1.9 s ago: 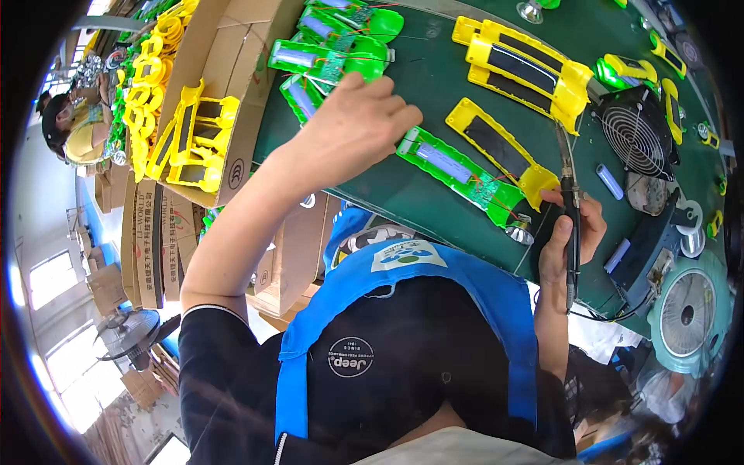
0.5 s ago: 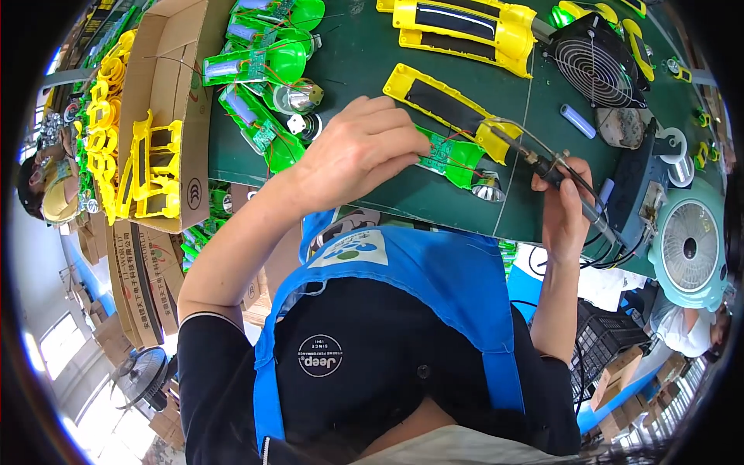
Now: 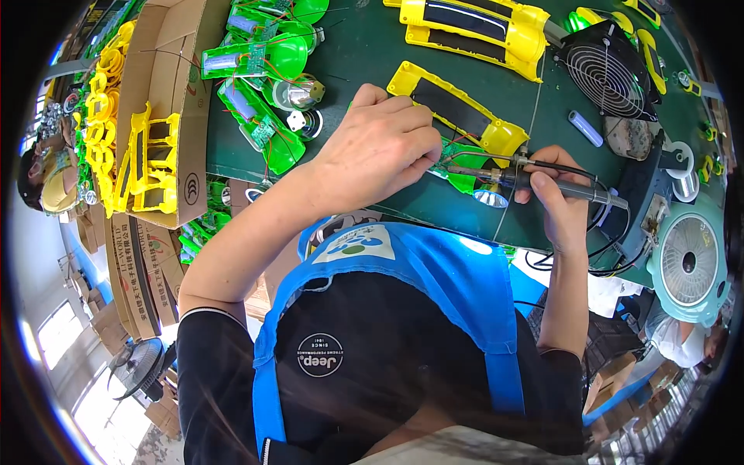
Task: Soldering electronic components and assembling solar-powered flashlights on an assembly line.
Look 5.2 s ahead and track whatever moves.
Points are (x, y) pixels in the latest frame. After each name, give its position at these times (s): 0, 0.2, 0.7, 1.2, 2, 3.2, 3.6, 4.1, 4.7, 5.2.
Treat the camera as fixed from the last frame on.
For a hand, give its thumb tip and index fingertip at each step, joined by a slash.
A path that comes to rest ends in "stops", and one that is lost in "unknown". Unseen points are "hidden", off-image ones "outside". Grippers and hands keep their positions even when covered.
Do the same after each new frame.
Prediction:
soldering iron: (537, 184) (534, 184) (545, 188) (592, 144) (582, 185) (587, 205) (541, 152) (562, 150) (562, 147) (556, 132)
green flashlight body: (453, 163) (455, 164) (451, 162) (443, 157) outside stops
yellow solar panel cover: (457, 109) (457, 109) (457, 109) (472, 123) outside outside stops
yellow solar panel cover: (472, 19) (472, 19) (472, 19) (472, 19) (472, 19) (501, 27) (494, 129) (487, 129) (489, 131) (483, 128)
green flashlight body: hidden hidden hidden outside outside outside outside outside outside (236, 9)
green flashlight body: hidden hidden hidden outside outside outside outside outside outside (210, 60)
left hand: (419, 158)/(424, 156) (423, 157)/(424, 154) (420, 155)/(422, 153) (427, 125)/(443, 107) outside (433, 46)/(464, 19) outside outside (588, 3)/outside outside
right hand: (534, 173)/(530, 165) (531, 175)/(529, 167) (555, 182)/(546, 170) (589, 162)/(597, 138) (567, 192)/(586, 178) (566, 211)/(585, 201) (528, 148)/(542, 143) (544, 168)/(563, 141) (564, 155)/(563, 136) (552, 146)/(555, 129)

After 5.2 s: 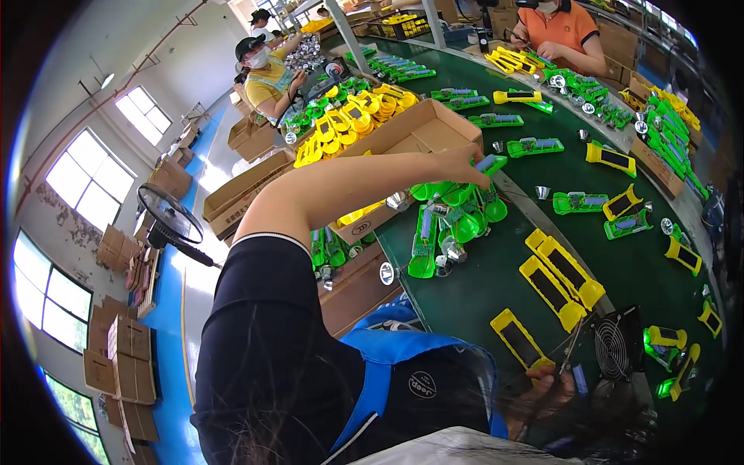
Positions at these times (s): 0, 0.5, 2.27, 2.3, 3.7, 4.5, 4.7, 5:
soldering iron: (560, 370) (553, 375) (536, 411) (537, 412) (527, 405) (555, 383) (561, 384) (559, 350)
yellow solar panel cover: (521, 342) (520, 341) (532, 319) stops
green flashlight body: (471, 178) (464, 187) (514, 343) (514, 343) (510, 345) (501, 348) (475, 338) (475, 338)
green flashlight body: (437, 186) (441, 190) (469, 196) stops
left hand: (490, 190)/(482, 166) (489, 182)/(459, 171) (519, 322)/(528, 318) (521, 324)/(527, 320) (503, 336)/(509, 333) (496, 333)/(503, 329) (497, 339)/(514, 333) (511, 358)/(514, 355)
right hand: (550, 375)/(562, 369) (549, 378)/(560, 369) (538, 422)/(547, 416) (539, 420)/(546, 414) (525, 404)/(532, 404) (548, 388)/(566, 388) (554, 386)/(572, 383) (547, 349)/(564, 342)

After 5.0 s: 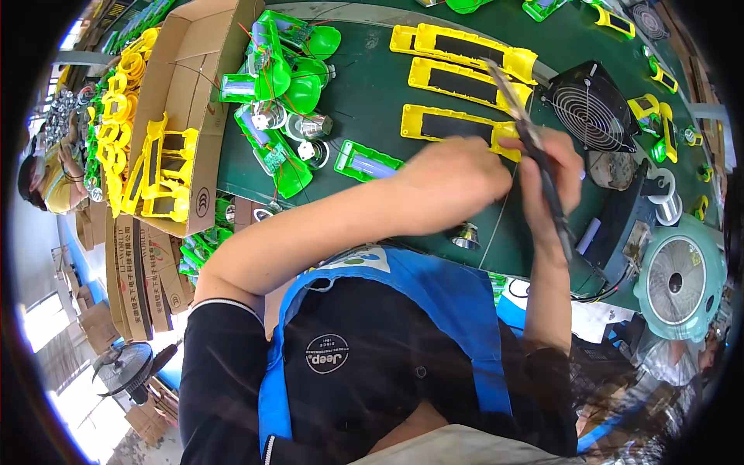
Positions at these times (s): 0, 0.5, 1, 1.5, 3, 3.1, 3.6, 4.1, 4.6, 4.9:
soldering iron: (535, 151) (544, 180) (533, 184) (530, 185) (549, 179) (529, 171) (562, 200) stops
yellow solar panel cover: (460, 129) (469, 158) (466, 164) (465, 165) (480, 163) (473, 163) (477, 170) stops
left hand: (481, 193)/(482, 188) (427, 134)/(425, 131) (427, 142)/(425, 142) (429, 139)/(423, 140) (453, 190)/(459, 186) (463, 187)/(468, 184) (458, 173)/(461, 171) stops
right hand: (516, 156)/(535, 140) (540, 178)/(540, 171) (525, 175)/(522, 171) (516, 176)/(516, 171) (547, 170)/(551, 157) (534, 171)/(535, 158) (565, 195)/(558, 186) (550, 189)/(547, 182) (544, 187)/(544, 181) (545, 195)/(546, 185)

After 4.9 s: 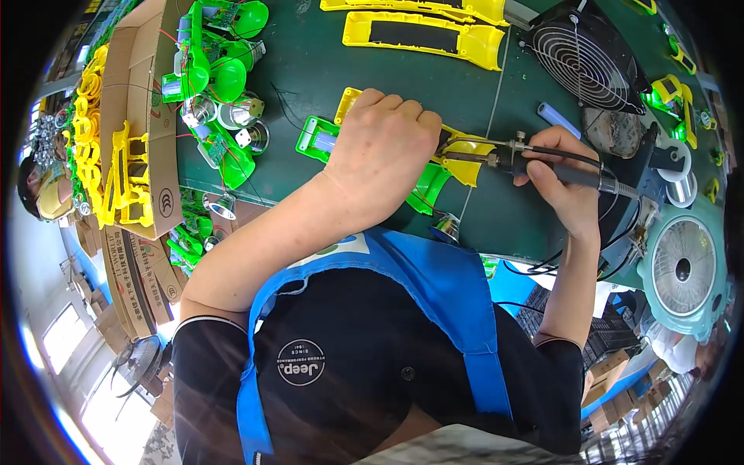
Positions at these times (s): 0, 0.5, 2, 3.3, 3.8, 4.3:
soldering iron: (544, 169) (525, 181) (519, 191) (518, 194) (565, 182) (514, 94)
yellow solar panel cover: (437, 144) (437, 144) (437, 144) (437, 144) (417, 132) (390, 149)
green flashlight body: (384, 166) (384, 166) (409, 174) (415, 183) (412, 180) (388, 187)
left hand: (417, 136)/(412, 138) (421, 135)/(416, 135) (369, 185)/(372, 179) (383, 176)/(381, 177) (384, 168)/(389, 161) (346, 186)/(356, 147)
right hand: (527, 164)/(530, 152) (515, 195)/(536, 170) (527, 188)/(517, 172) (535, 195)/(523, 173) (573, 202)/(570, 168) (494, 82)/(520, 61)

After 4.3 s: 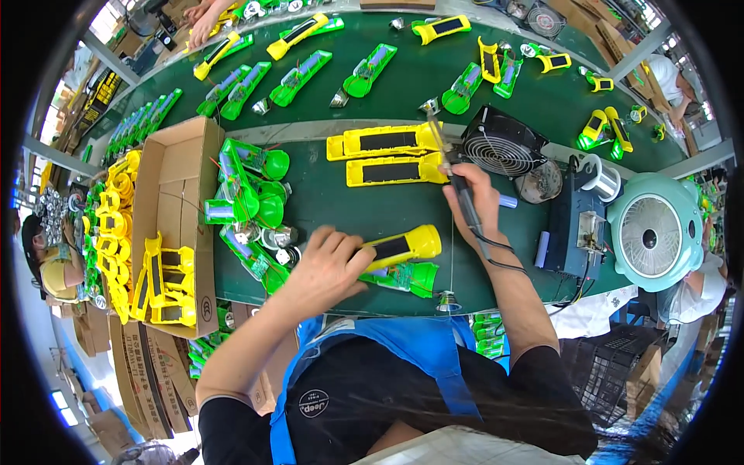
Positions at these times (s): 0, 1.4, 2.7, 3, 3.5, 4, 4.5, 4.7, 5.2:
soldering iron: (462, 192) (465, 232) (493, 259) (489, 260) (489, 260) (488, 259) (498, 239) (505, 231) (455, 202)
yellow solar panel cover: (393, 248) (430, 58) hidden hidden hidden hidden hidden hidden hidden
green flashlight body: (395, 277) (445, 77) hidden hidden hidden hidden hidden hidden hidden
yellow solar panel cover: (398, 171) (408, 211) (392, 190) stops
green flashlight body: (370, 70) (388, 119) (408, 234) (408, 235) (408, 235) (408, 234) (408, 236) (405, 241) (380, 260)
left hand: (364, 285)/(369, 253) (395, 145)/(386, 103) (403, 240)/(405, 235) (401, 241)/(401, 237) (400, 242)/(401, 236) (399, 242)/(401, 237) (398, 242)/(399, 235) (393, 250)/(392, 242) (397, 219)/(396, 213)
right hand: (448, 189)/(459, 168) (452, 229)/(462, 212) (487, 254)/(488, 249) (482, 256)/(484, 251) (484, 255)/(484, 248) (483, 259)/(486, 250) (503, 244)/(504, 232) (511, 239)/(513, 224) (438, 205)/(446, 183)

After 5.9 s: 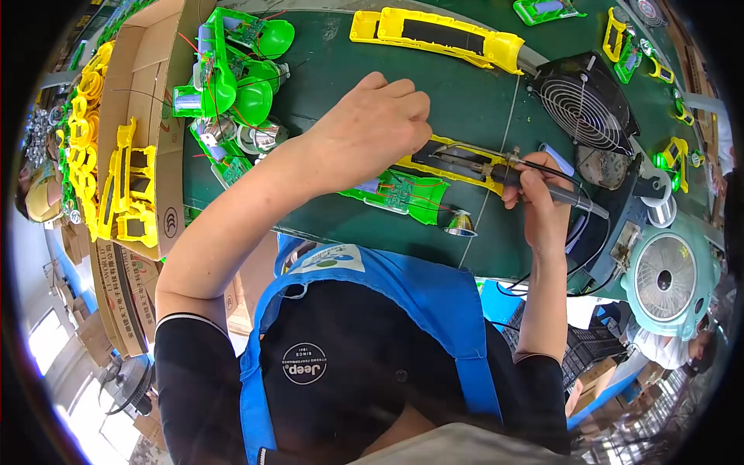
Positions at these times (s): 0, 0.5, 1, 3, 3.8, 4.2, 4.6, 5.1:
soldering iron: (529, 183) (521, 181) (542, 186) (539, 189) (525, 196) (505, 197) (524, 201) (531, 195)
left hand: (403, 145)/(404, 142) (405, 145)/(406, 143) (406, 144)/(404, 144) (424, 167)/(426, 168) (428, 165)/(426, 167) (428, 165)/(427, 168) (431, 162)/(429, 165) (433, 161)/(429, 163)
right hand: (524, 172)/(520, 163) (507, 172)/(506, 164) (544, 181)/(538, 169) (530, 180)/(523, 174) (524, 201)/(531, 180) (502, 202)/(512, 183) (525, 201)/(531, 185) (541, 193)/(538, 178)

